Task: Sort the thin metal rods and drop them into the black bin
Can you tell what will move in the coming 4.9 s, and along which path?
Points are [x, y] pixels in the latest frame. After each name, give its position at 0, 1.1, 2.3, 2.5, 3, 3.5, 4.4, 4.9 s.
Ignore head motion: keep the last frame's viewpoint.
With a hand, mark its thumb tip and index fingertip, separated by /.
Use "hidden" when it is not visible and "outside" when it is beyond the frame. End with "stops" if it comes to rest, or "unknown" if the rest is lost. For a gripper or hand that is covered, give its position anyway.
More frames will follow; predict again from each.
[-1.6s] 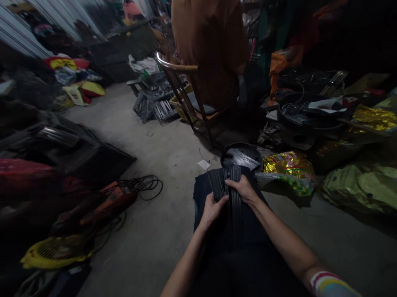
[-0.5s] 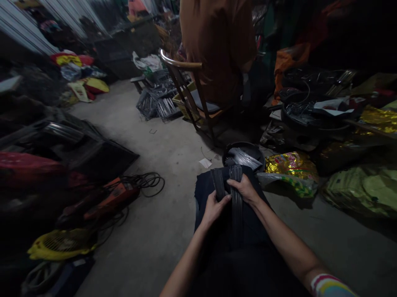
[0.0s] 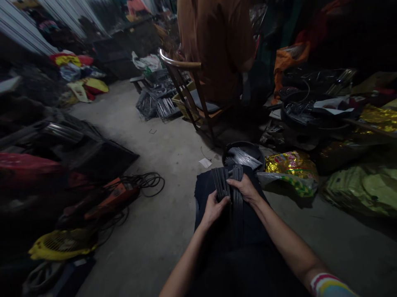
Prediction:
bundle of thin dark metal rods: [233, 196] [234, 197] [234, 198] [234, 198] [234, 198] [235, 198] [236, 198] [240, 202]
left hand: [231, 196]/[229, 192] [230, 195]/[231, 193] [230, 197]/[230, 195] [230, 196]/[229, 194] [230, 197]/[231, 193] [230, 198]/[232, 196] [231, 199]/[231, 202] [227, 198]/[223, 208]
right hand: [228, 180]/[230, 175] [228, 181]/[230, 176] [228, 182]/[231, 176] [229, 181]/[231, 177] [229, 181]/[230, 177] [230, 182]/[231, 178] [228, 181]/[230, 176] [234, 185]/[236, 182]

